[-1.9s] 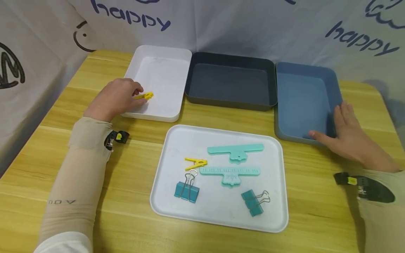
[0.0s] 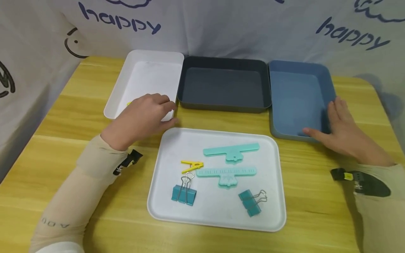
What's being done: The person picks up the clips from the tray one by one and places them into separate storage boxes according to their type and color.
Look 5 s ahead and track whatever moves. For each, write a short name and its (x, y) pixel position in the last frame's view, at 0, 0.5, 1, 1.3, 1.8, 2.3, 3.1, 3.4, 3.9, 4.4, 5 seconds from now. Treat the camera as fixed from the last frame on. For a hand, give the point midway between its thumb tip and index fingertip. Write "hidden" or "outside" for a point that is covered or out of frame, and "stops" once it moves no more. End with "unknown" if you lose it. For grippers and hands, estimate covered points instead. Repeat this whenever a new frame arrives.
yellow clothespin: (192, 166) (192, 166) (192, 166) (192, 166) (192, 166) (195, 165) (196, 164) (196, 164) (196, 163) (196, 163) (196, 157)
left hand: (175, 118) (188, 132) (196, 147) (199, 154) (198, 162) (196, 165) (197, 166) (197, 165) (197, 163) (197, 164) (195, 159)

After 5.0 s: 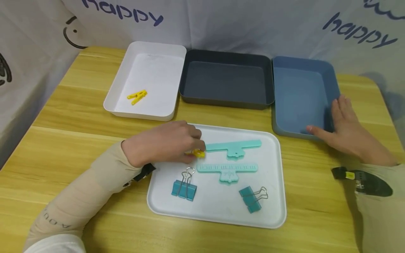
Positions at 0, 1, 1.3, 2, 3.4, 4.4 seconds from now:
yellow clothespin: (197, 153) (190, 138) (189, 133) (177, 119) (160, 102) (151, 99)
left hand: (197, 155) (189, 138) (189, 135) (179, 122) (166, 107) (158, 103)

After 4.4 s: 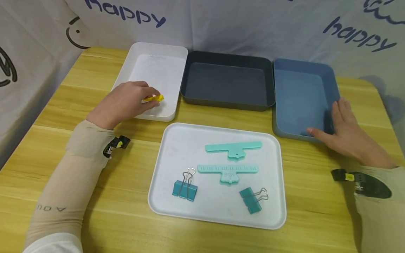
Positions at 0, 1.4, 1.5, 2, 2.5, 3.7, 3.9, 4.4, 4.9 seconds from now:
left hand: (159, 103) (154, 106) (154, 107) (153, 106) (159, 106) (185, 134) (188, 141) (194, 159) (194, 183)

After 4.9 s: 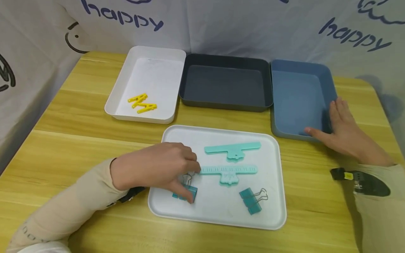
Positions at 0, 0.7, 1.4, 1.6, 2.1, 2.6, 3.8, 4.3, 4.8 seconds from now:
teal binder clip: (185, 192) (187, 192) (188, 189) (188, 189) (189, 188) (189, 187) (192, 181) (197, 166) (201, 156)
left hand: (193, 184) (189, 193) (188, 189) (189, 188) (189, 187) (191, 184) (192, 177) (197, 164) (201, 157)

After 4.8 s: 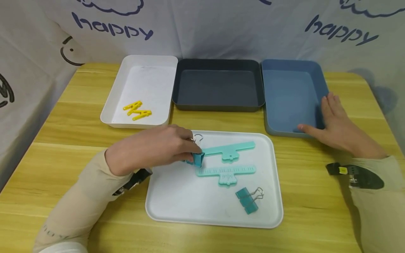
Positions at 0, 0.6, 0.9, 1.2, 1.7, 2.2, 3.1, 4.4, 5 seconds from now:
teal binder clip: (195, 159) (198, 148) (199, 141) (199, 136) (201, 128) (202, 115) (205, 101) (209, 89) (207, 88)
left hand: (193, 159) (197, 147) (196, 140) (197, 134) (198, 124) (197, 117) (196, 104) (199, 92) (200, 91)

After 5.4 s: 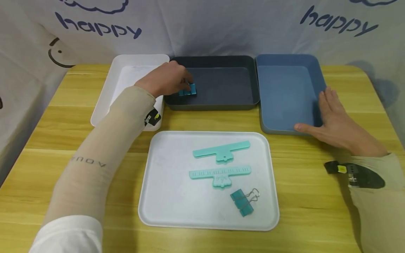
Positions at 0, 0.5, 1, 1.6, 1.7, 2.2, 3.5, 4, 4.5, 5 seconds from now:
left hand: (191, 90) (194, 91) (193, 90) (192, 86) (193, 85) (194, 81) (207, 106) (215, 119) (227, 134) (239, 150)

